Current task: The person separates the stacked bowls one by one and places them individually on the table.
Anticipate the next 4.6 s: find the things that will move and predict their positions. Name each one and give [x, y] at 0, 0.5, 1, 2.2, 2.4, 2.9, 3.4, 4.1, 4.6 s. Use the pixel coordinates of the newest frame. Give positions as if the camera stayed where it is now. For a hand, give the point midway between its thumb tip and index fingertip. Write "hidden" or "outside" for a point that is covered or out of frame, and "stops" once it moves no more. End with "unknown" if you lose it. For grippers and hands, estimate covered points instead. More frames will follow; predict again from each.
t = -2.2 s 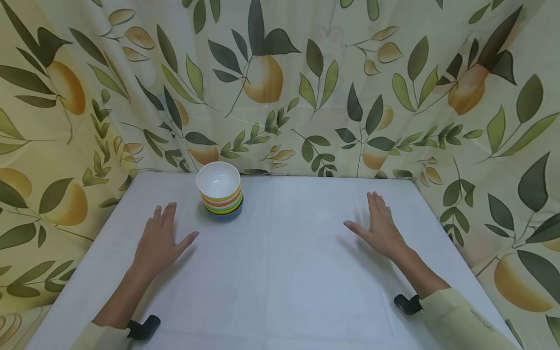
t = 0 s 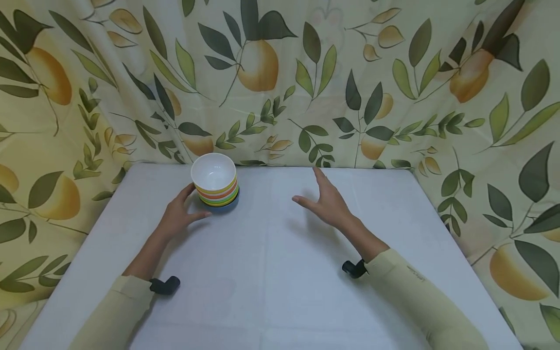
white bowl: [213, 172] [213, 172] [213, 172] [213, 172] [214, 172] [220, 170] [226, 170] stops
stack of colorful bowls: [218, 193] [218, 193] [218, 193] [217, 194] [217, 194] [223, 193] [229, 193] stops
left hand: [213, 197] [214, 197] [215, 196] [221, 197] [221, 197] [227, 195] [233, 194] stops
right hand: [315, 180] [308, 179] [293, 177] [264, 170] [260, 170] [252, 172] [241, 173] stops

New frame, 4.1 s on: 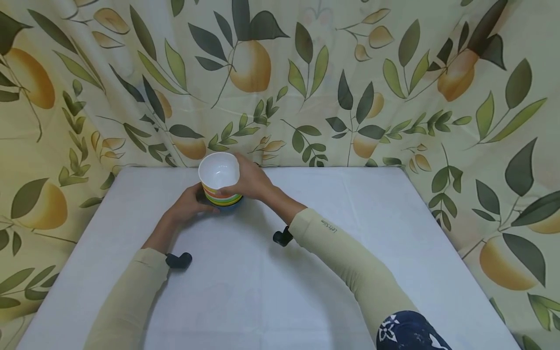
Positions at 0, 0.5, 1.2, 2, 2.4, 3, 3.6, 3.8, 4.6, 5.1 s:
white bowl: [219, 171] [219, 171] [230, 157] [250, 155] [256, 156] [263, 163] [265, 168] [266, 170] [270, 175] [270, 180]
right hand: [234, 174] [232, 172] [243, 158] [262, 156] [268, 159] [273, 165] [275, 170] [276, 171] [281, 176] [279, 182]

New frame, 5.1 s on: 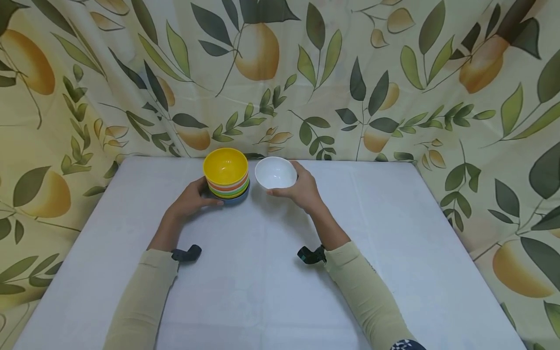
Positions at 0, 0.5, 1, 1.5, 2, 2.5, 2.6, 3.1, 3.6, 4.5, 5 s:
white bowl: [276, 174] [276, 179] [273, 185] stops
right hand: [285, 177] [287, 181] [286, 187] [284, 189] [287, 188] [288, 188] [288, 187] [288, 187] [290, 173] [256, 168] [238, 168]

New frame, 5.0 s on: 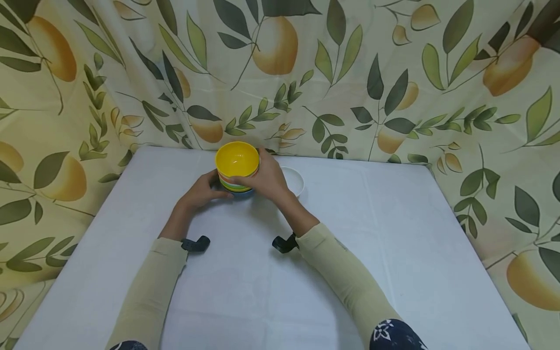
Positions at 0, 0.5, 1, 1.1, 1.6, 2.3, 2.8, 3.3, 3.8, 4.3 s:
yellow bowl: [237, 160] [236, 160] [236, 160] [236, 160] [236, 160] [236, 154] [236, 153] [237, 153] [245, 153] [254, 152]
right hand: [250, 163] [251, 161] [252, 160] [252, 160] [250, 160] [249, 155] [250, 154] [251, 154] [259, 155] [268, 153]

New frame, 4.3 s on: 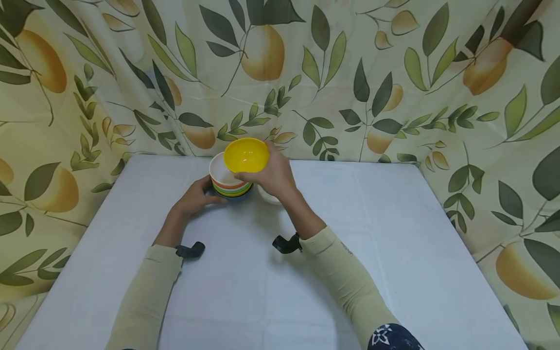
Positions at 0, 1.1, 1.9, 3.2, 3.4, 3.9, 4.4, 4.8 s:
yellow bowl: [246, 157] [267, 157] [288, 161] [317, 164] [320, 166] [322, 170] [324, 174] [323, 178]
right hand: [260, 157] [278, 158] [300, 161] [328, 166] [330, 167] [332, 170] [335, 175] [334, 180]

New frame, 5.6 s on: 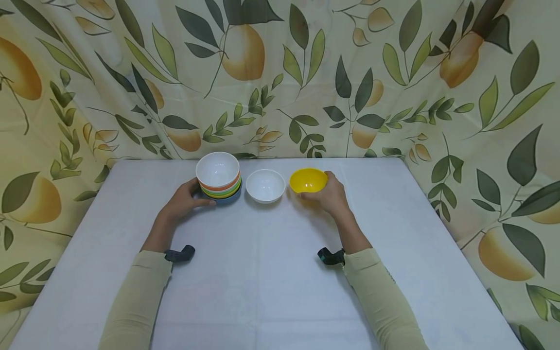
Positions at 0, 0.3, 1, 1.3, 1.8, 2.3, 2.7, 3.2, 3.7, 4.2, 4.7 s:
right hand: [322, 184] [322, 186] [323, 190] [323, 190] [324, 187] [314, 177] [298, 167] [269, 155] [252, 154] [239, 158] [233, 167]

